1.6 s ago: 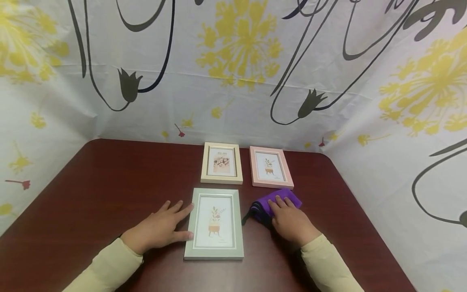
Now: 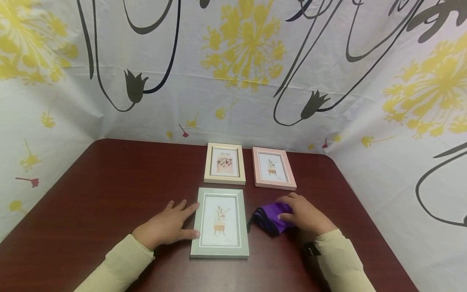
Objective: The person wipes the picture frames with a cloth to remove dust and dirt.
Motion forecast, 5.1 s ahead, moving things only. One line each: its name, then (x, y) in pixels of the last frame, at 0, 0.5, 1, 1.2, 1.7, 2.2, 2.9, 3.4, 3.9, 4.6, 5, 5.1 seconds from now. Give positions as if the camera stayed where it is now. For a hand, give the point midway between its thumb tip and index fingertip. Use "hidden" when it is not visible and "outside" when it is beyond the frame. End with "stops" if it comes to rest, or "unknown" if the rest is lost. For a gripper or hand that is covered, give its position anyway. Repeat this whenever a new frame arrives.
purple cleaning cloth: (275, 217) (275, 214) (277, 214) (278, 216) (275, 218) (276, 217) (272, 210) (242, 227) (239, 228) (237, 212) (236, 207) (236, 208)
right hand: (281, 210) (278, 227) (280, 222) (275, 228) (278, 215) (277, 218) (276, 207) (243, 233) (240, 238) (239, 218) (239, 212) (239, 214)

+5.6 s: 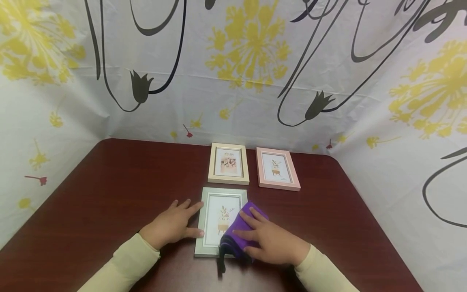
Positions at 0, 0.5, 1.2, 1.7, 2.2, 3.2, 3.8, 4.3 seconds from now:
purple cleaning cloth: (244, 231) (242, 227) (240, 208) (244, 233) (240, 217) (237, 211) (237, 206) (237, 206)
right hand: (243, 240) (242, 234) (240, 214) (242, 242) (240, 222) (234, 216) (240, 206) (231, 203)

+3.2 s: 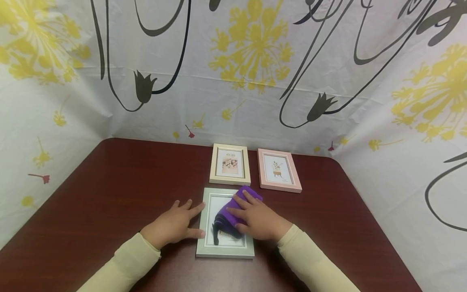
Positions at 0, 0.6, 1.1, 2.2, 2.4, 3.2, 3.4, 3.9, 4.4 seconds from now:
purple cleaning cloth: (238, 212) (238, 206) (238, 206) (224, 208) (234, 209) (222, 207) (226, 208) (235, 209) (224, 209)
right hand: (236, 217) (241, 206) (232, 204) (219, 211) (228, 210) (217, 208) unknown

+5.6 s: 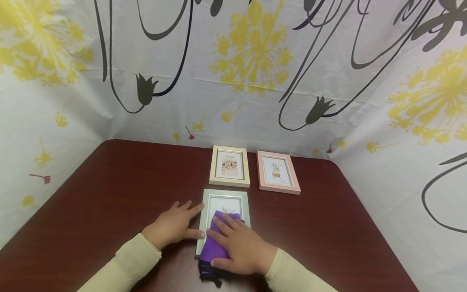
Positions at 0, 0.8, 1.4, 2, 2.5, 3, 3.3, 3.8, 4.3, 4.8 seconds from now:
pale green picture frame: hidden (224, 223) (224, 223) (225, 223) (225, 223) (225, 223) (225, 223) (225, 223) (218, 222) (215, 220)
purple cleaning cloth: (220, 242) (233, 244) (230, 243) (228, 243) (227, 243) (232, 242) (219, 242) (228, 242) (273, 206) (282, 213)
right hand: (213, 246) (224, 249) unknown

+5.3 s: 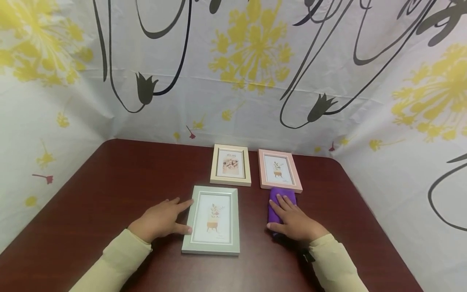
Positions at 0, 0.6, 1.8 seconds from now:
pale green picture frame: (213, 219) (170, 201) hidden
left hand: (195, 218) (154, 200) unknown

